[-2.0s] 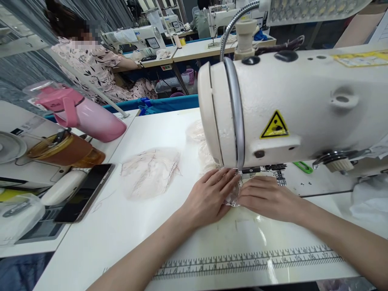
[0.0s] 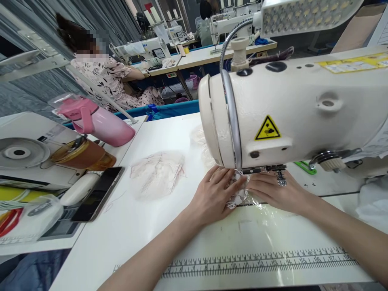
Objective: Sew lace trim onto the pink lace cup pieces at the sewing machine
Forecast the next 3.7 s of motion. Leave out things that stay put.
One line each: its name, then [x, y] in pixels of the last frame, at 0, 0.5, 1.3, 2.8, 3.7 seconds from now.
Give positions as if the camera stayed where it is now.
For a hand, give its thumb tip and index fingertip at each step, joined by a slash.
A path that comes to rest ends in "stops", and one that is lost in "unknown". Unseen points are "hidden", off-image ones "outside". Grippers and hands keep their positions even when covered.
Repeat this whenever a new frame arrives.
pink lace cup piece: [228, 179] [222, 174] [219, 167] [219, 165] [219, 161]
left hand: [236, 201]/[245, 177] [235, 194]/[239, 188] [230, 190]/[236, 180] [235, 189]/[240, 177] [234, 188]/[239, 174]
right hand: [253, 186]/[251, 187] [248, 190]/[243, 194] [249, 186]/[240, 187] [250, 182]/[243, 179] [248, 185]/[241, 175]

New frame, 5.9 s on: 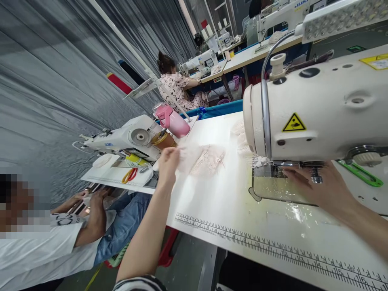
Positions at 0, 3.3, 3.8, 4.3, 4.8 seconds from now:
pink lace cup piece: [189, 158] [264, 181] stops
left hand: [177, 146]/[176, 151] [277, 216]/[275, 208] [256, 196]/[260, 194] [266, 188]/[270, 195] [266, 192]/[271, 193]

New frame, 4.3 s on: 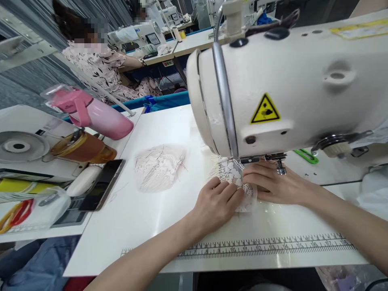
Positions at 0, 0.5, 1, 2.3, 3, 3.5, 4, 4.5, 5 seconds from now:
pink lace cup piece: [233, 182] [233, 180] [230, 179] [225, 171] [225, 169] [224, 168] [221, 166] [220, 163] [219, 162]
left hand: [235, 190]/[240, 195] [236, 195]/[241, 193] [236, 196]/[243, 188] [223, 187]/[234, 178] [233, 185]/[241, 170] [235, 182]/[242, 168] [235, 183]/[239, 180] [229, 179]/[238, 168] [229, 181]/[238, 170]
right hand: [254, 185]/[248, 184] [253, 187]/[244, 190] [255, 182]/[248, 185] [249, 179]/[239, 185] [259, 172]/[246, 177] unknown

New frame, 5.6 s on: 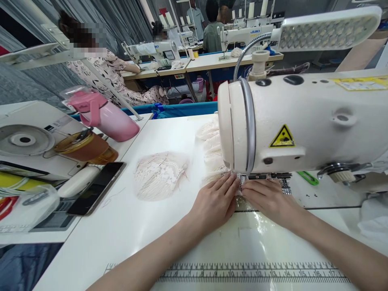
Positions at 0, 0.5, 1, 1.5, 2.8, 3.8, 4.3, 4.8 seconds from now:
left hand: [235, 196]/[240, 183] [239, 195]/[242, 183] [241, 196]/[244, 182] [238, 196]/[243, 192] [236, 195]/[241, 185] [232, 193]/[239, 183] [238, 195]/[241, 183] [241, 192]/[243, 180]
right hand: [251, 193]/[242, 195] [255, 188]/[248, 189] [259, 184]/[247, 184] [257, 184]/[246, 188] [254, 192]/[244, 195] [258, 191]/[244, 191] [252, 187]/[246, 186] [254, 180]/[243, 178]

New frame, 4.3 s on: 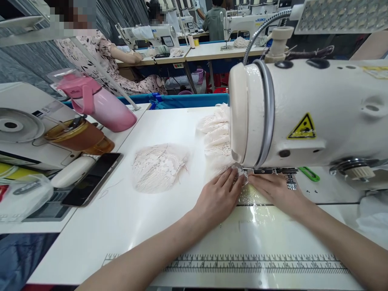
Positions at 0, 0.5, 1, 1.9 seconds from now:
right hand: [254, 181]/[247, 180] [257, 175]/[245, 173] [256, 186]/[248, 179] [252, 185]/[247, 175]

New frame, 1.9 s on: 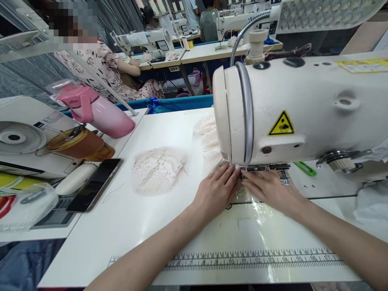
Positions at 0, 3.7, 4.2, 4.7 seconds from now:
pink lace cup piece: [217, 162] [214, 151] stops
pink lace cup piece: [159, 171] [233, 194] stops
left hand: [239, 184]/[240, 172] [244, 191]/[248, 176] [242, 187]/[245, 174] [242, 187]/[246, 174]
right hand: [249, 183]/[244, 173] [260, 181]/[247, 182] [257, 179]/[243, 173] unknown

